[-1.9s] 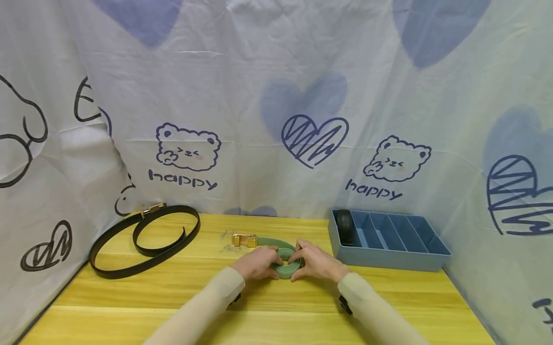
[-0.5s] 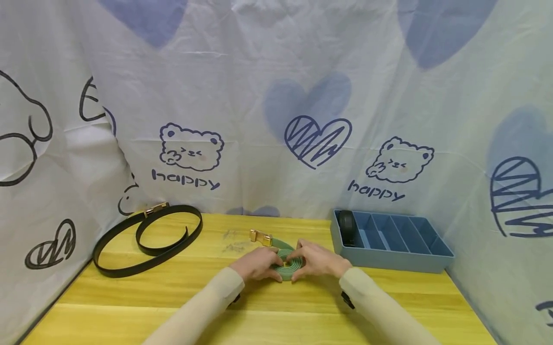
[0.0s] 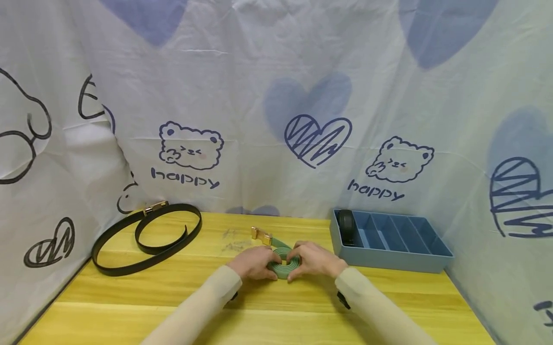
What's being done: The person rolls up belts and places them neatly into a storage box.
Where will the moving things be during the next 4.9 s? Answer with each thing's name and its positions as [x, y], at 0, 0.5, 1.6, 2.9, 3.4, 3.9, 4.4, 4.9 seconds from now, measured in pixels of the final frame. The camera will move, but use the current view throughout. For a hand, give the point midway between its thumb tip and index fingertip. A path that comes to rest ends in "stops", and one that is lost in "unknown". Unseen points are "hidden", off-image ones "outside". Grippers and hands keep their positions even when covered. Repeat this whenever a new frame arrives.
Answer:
light green belt: [283, 257] [283, 259] [282, 251] [294, 245] [315, 220] [367, 207] [366, 217] [367, 228]
left hand: [278, 265] [264, 235] [280, 260] [288, 241] [296, 224] [290, 242] [290, 248] [289, 256]
right hand: [284, 267] [284, 266] [280, 257] [294, 246] [315, 225] [360, 213] [360, 220] [357, 224]

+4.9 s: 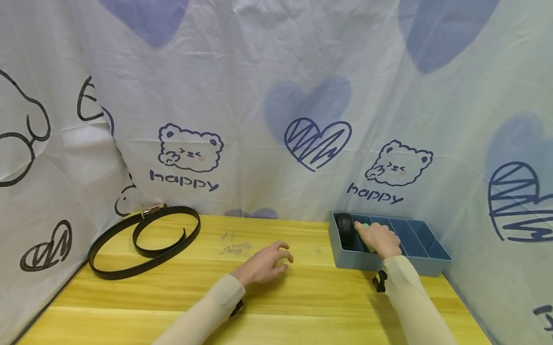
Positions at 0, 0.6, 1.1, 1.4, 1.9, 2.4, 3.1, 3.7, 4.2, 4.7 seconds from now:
black belt with gold buckle: [153, 253] [153, 253] [153, 253] [153, 253] [153, 253] [153, 253] [150, 254] [213, 249] [241, 252] [246, 258]
left hand: [288, 259] [286, 264] [287, 266] [287, 268] [283, 264] [260, 251] [189, 241] [236, 256] [258, 264] [252, 260]
right hand: [357, 226] [360, 223] [352, 219] [354, 216] [349, 214] [310, 235] [295, 262] [278, 261] [263, 262] [262, 272]

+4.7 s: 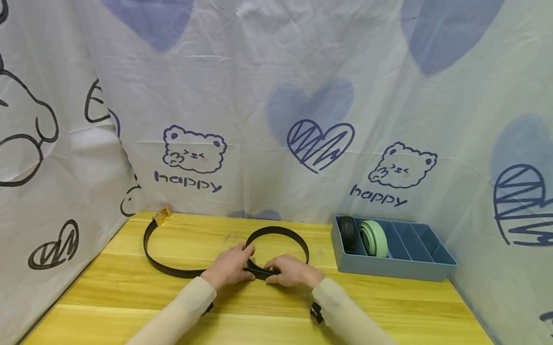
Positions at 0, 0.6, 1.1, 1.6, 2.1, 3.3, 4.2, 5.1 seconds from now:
black belt with gold buckle: [248, 259] [259, 263] [250, 272] [263, 248] [268, 240] [269, 239] [260, 239] [263, 258]
left hand: [255, 260] [184, 227] [176, 240] [184, 219] [193, 228] [253, 252] [251, 259] [259, 259]
right hand: [264, 273] [292, 257] [301, 258] [310, 231] [310, 232] [298, 244] [284, 268] [258, 284]

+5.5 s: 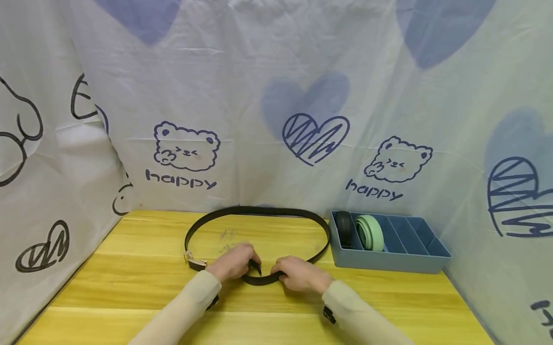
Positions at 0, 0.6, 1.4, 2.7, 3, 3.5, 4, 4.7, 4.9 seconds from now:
left hand: [254, 260] [266, 271] [266, 252] [262, 271] [261, 269] [257, 267] [259, 269] [260, 272] [264, 272]
right hand: [273, 271] [266, 274] [263, 274] stops

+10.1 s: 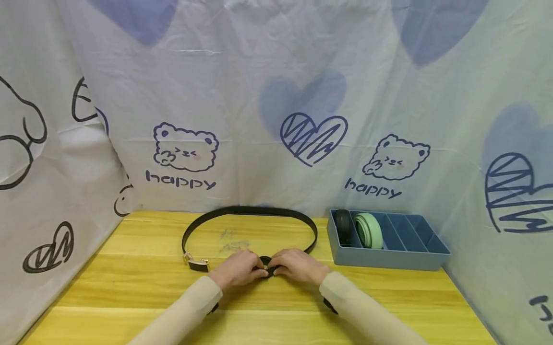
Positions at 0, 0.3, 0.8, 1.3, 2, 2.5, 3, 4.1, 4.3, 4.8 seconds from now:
left hand: [265, 267] [263, 256] [261, 256] [264, 257] [260, 255] [262, 252] [261, 256] [260, 262] [259, 266] [260, 273]
right hand: [268, 265] [269, 265] [269, 266] [270, 266] [280, 264] [280, 260] [273, 258] [264, 263] [264, 264] [266, 260]

